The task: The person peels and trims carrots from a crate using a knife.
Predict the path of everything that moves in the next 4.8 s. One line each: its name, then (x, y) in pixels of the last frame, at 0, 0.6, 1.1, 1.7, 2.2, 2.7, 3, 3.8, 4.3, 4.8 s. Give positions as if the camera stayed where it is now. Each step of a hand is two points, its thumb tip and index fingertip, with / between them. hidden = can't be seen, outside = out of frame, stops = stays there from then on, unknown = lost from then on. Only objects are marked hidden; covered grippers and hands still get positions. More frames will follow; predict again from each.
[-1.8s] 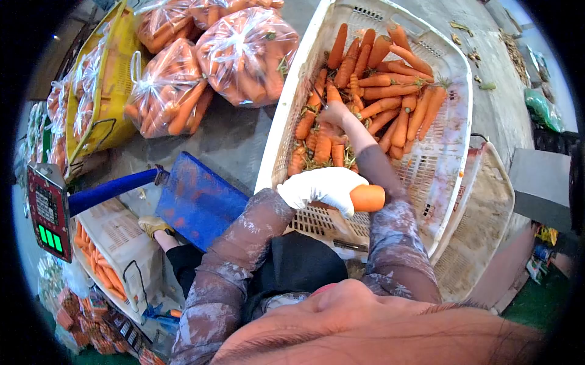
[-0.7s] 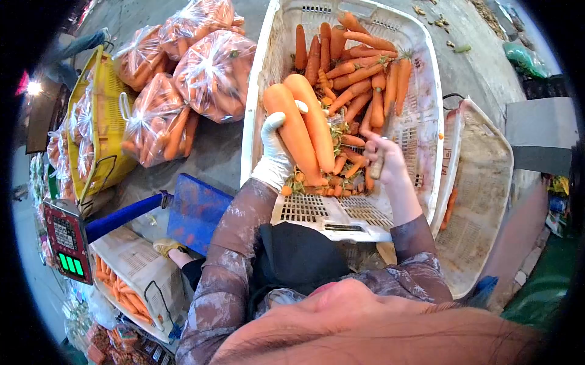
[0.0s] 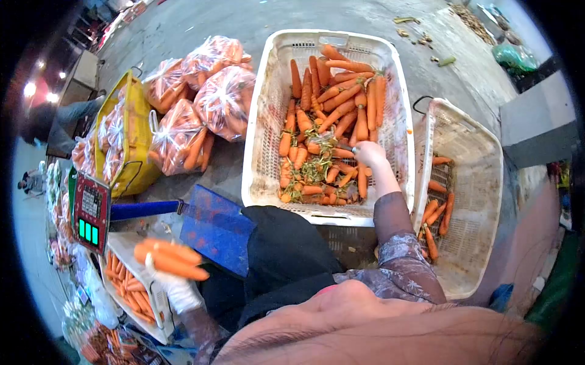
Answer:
small knife: (346, 148) (327, 140) (330, 139) (337, 138) (346, 125) (329, 144) (334, 139) (339, 144) (330, 136) (347, 146)
long carrot: (336, 115) (337, 115) (338, 114) (304, 144) (292, 124) (289, 129) (296, 134) (216, 206) (107, 287) hidden
smooth carrot: hidden hidden hidden (321, 132) (310, 118) (304, 119) (308, 124) (221, 183) (113, 285) hidden
left hand: (157, 236)/(155, 224) (146, 215)/(150, 210) (314, 133)/(315, 133) (307, 127)/(316, 125) (283, 113)/(298, 106) (282, 114)/(284, 113) (292, 119)/(289, 117) (204, 184)/(211, 175) (99, 273)/(102, 266) (245, 137)/(258, 140)
right hand: (356, 155)/(357, 151) (335, 115)/(348, 115) (329, 117)/(333, 125) (318, 154)/(322, 142) (338, 144)/(332, 130) (331, 144)/(329, 138) (332, 143)/(332, 138) (338, 156)/(346, 152) (333, 144)/(338, 140) (338, 156)/(345, 147)

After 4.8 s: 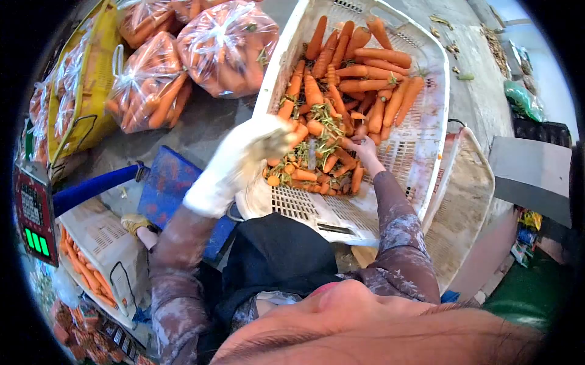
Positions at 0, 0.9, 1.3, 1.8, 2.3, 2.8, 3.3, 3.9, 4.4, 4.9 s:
small knife: (358, 135) (383, 103) (332, 115) (335, 124) (345, 102) (389, 111) (381, 120) (348, 99) (330, 90) (381, 155)
thick carrot: hidden (312, 126) (322, 122) (317, 125) (319, 103) (309, 114) (318, 120) (69, 270) hidden hidden
tapered carrot: hidden hidden hidden hidden hidden (357, 115) (350, 121) (166, 197) (99, 238) (99, 238)
big tapered carrot: hidden hidden hidden hidden hidden hidden hidden (335, 107) (312, 94) (339, 158)
left hand: (271, 122)/(287, 128) (325, 102)/(324, 110) (307, 91)/(322, 93) (308, 91)/(322, 98) (320, 120)/(314, 94) (309, 94)/(321, 98) (325, 113)/(335, 107) (109, 202)/(111, 191) (85, 252)/(85, 247) (147, 236)/(149, 234)
right hand: (346, 144)/(354, 135) (359, 114)/(358, 115) (343, 122)/(346, 119) (334, 127)/(339, 130) (343, 113)/(348, 104) (354, 121)/(359, 109) (370, 129)/(366, 130) (331, 98)/(338, 94) (320, 96)/(326, 101) (366, 169)/(359, 171)

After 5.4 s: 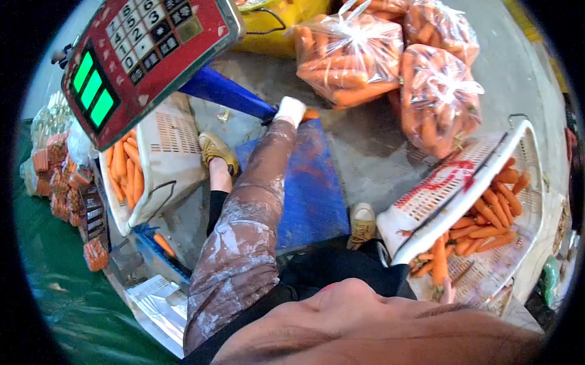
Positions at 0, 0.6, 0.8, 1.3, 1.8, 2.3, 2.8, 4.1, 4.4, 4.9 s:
small knife: (462, 274) (476, 293) (481, 301) (495, 325) (478, 314) (476, 299) (473, 286) (484, 308) (462, 304) (460, 299)
tapered carrot: (306, 114) (149, 303) (87, 291) hidden hidden hidden hidden hidden hidden hidden
big tapered carrot: (440, 260) (441, 269) (442, 273) (459, 339) (473, 309) (467, 327) (463, 288) (471, 292) (467, 309) (466, 298)
left hand: (301, 110)/(300, 110) (204, 200)/(204, 187) (111, 213)/(118, 203) (447, 347)/(477, 350) (461, 322)/(475, 305) (455, 340)/(467, 323) (479, 288)/(474, 259) (474, 301)/(480, 277) (483, 306)/(485, 289) (480, 292)/(483, 277)

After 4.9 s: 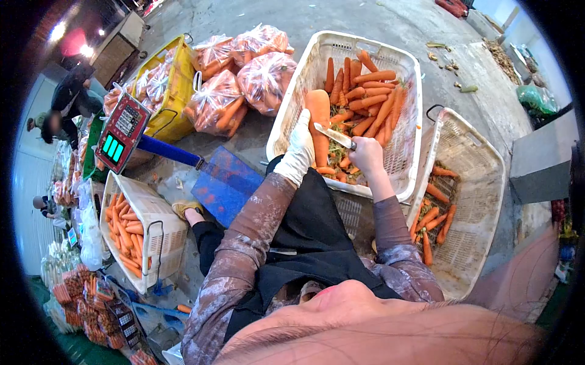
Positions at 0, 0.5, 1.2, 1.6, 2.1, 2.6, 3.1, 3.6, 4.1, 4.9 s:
small knife: (335, 136) (357, 126) (344, 177) (340, 177) (396, 103) (388, 109) (376, 116) (380, 98) (341, 97) (336, 119)
big tapered carrot: (319, 126) (315, 126) (197, 176) hidden hidden hidden hidden hidden hidden hidden
thick split carrot: hidden hidden hidden hidden hidden (375, 121) (367, 116) (319, 107) (326, 105) (332, 112)
left hand: (303, 109)/(314, 107) (296, 113)/(317, 115) (196, 179)/(208, 174) (126, 190)/(129, 187) (325, 101)/(328, 104) (335, 121)/(335, 125) (328, 115)/(329, 119) (327, 113)/(319, 111) (327, 118)/(322, 109) (333, 123)/(331, 114)
right hand: (350, 148)/(352, 146) (337, 140)/(346, 153) (339, 149)/(345, 155) (336, 151)/(343, 157) (389, 113)/(393, 116) (374, 116)/(384, 120) (360, 115)/(361, 120) (365, 110)/(368, 113) (348, 102)/(352, 104) (347, 125)/(350, 128)

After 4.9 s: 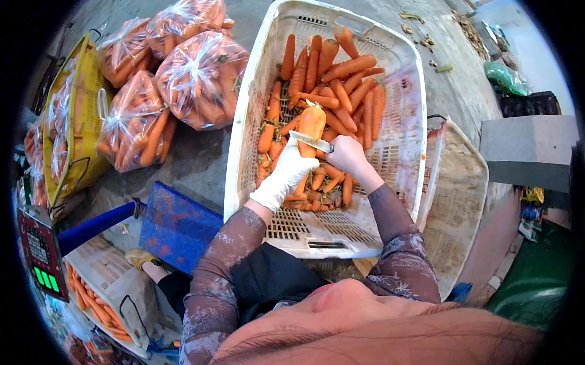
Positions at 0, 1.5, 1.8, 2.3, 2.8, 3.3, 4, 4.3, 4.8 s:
small knife: (313, 141) (325, 120) (331, 121) (339, 126) (366, 147) (344, 156) (417, 242) (434, 265) (419, 258)
thick split carrot: (310, 139) (310, 145) (313, 145) (321, 135) (347, 141) (341, 144) (420, 278) (407, 294) (413, 281)
left hand: (316, 162)/(308, 140) (321, 162)/(317, 145) (324, 165)/(317, 142) (324, 160)/(306, 130) (336, 174)/(336, 162) (328, 193)/(335, 181) (400, 295)/(403, 289) (400, 315)/(404, 305) (412, 299)/(413, 285)
right hand: (329, 153)/(333, 154) (324, 150)/(341, 150) (324, 151)/(338, 153) (318, 146)/(319, 151) (346, 155)/(350, 160) (359, 167)/(362, 172) (404, 274)/(404, 270) (422, 264)/(422, 271) (413, 263)/(412, 273)

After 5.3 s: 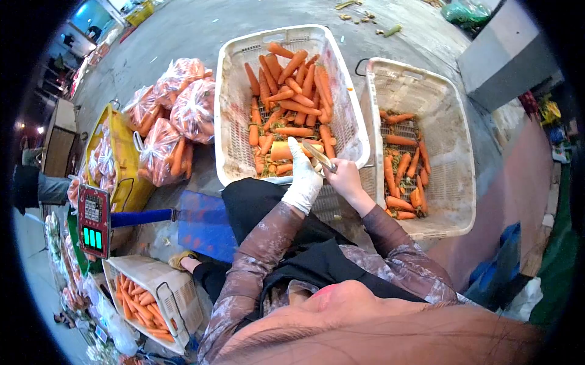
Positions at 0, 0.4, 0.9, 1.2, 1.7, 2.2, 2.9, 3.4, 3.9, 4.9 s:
small knife: (319, 157) (285, 123) (281, 86) (274, 87) (297, 84) (285, 99) (270, 93) (281, 98) (291, 103) (284, 83)
thick split carrot: (291, 151) (257, 133) (248, 116) (266, 112) (247, 112) (250, 118) (250, 108) (240, 107) (240, 117) (241, 110)
stout carrot: hidden hidden hidden hidden (292, 104) (268, 115) (259, 97) (255, 101) (253, 113) (261, 107)
left hand: (287, 139)/(309, 143) (260, 118)/(271, 125) (263, 117)/(259, 116) (265, 120)/(258, 108) (255, 111)/(258, 110) (253, 112)/(260, 116) (261, 116)/(259, 111) (247, 115)/(256, 101) (244, 113)/(260, 110) (247, 121)/(259, 109)
right hand: (325, 166)/(328, 166) (283, 144)/(288, 150) (290, 98)/(292, 93) (282, 95)/(283, 89) (296, 96)/(305, 90) (282, 118)/(286, 122) (280, 93)/(285, 95) (307, 102)/(313, 101) (291, 120)/(297, 124) (278, 103)/(277, 107)

